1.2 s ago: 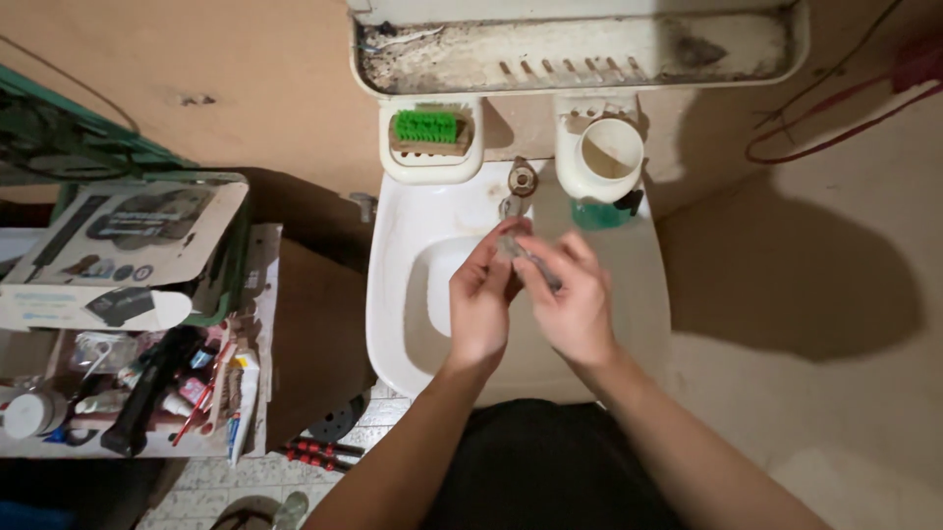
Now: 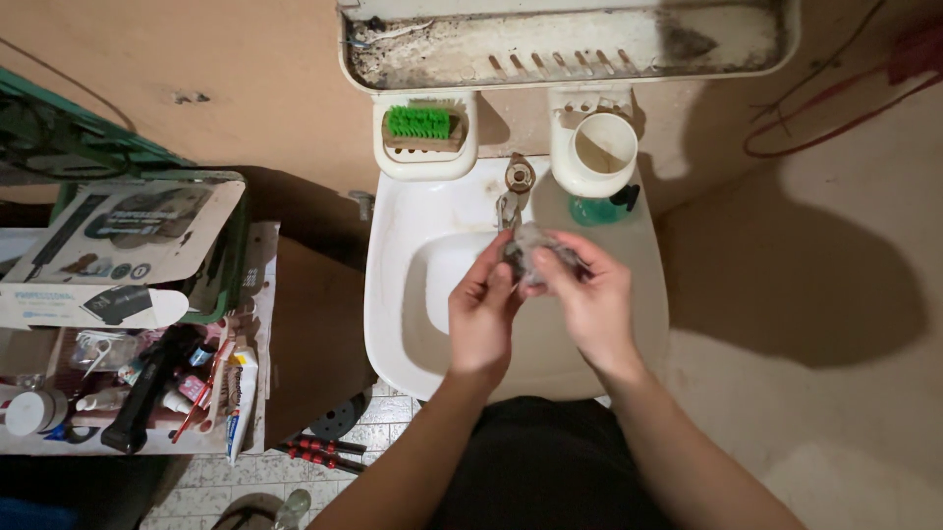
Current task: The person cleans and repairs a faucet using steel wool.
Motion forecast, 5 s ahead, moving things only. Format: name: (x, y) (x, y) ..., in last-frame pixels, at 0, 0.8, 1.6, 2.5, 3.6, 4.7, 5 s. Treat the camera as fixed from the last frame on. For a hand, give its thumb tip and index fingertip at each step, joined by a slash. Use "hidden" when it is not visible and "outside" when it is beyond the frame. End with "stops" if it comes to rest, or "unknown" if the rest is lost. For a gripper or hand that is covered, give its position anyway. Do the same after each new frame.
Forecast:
gray steel wool wad: (542, 249) (518, 265) (532, 271) (526, 261) (531, 250) (531, 253) (529, 270)
small round metal faucet part: (513, 258) (511, 271) (519, 277) (519, 261) (521, 251) (522, 267) (519, 272)
left hand: (504, 268)/(509, 235) (506, 271)/(513, 244) (511, 277)/(515, 256) (517, 272)/(516, 247) (515, 260)/(515, 232) (518, 276)/(517, 250) (513, 276)/(514, 252)
right hand: (542, 255)/(540, 234) (531, 279)/(526, 260) (545, 289)/(534, 275) (538, 274)/(536, 261) (543, 264)/(538, 248) (543, 268)/(534, 253) (544, 290)/(534, 285)

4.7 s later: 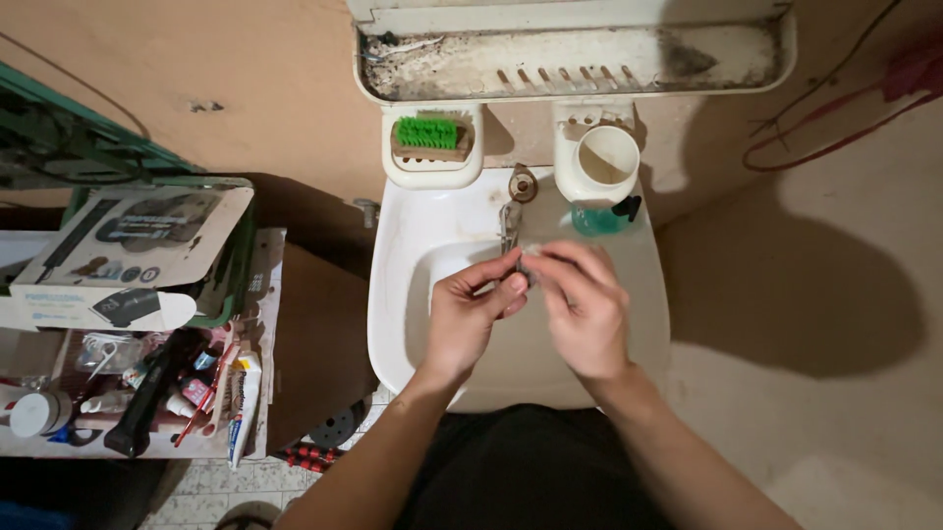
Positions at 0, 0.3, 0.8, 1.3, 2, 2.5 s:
gray steel wool wad: (530, 256) (529, 273) (566, 281) (545, 280) (517, 287) (517, 291)
small round metal faucet part: (522, 271) (519, 276) (523, 276) (520, 284) (510, 289) (511, 299)
left hand: (518, 280)/(517, 255) (513, 279)/(514, 257) (507, 290)/(514, 252) (516, 299)/(514, 261) (507, 303)/(506, 277) (501, 301)/(506, 283)
right hand: (542, 271)/(534, 256) (543, 292)/(533, 287) (586, 286)/(582, 251) (543, 296)/(553, 270) (538, 299)/(531, 282) (538, 311)/(527, 302)

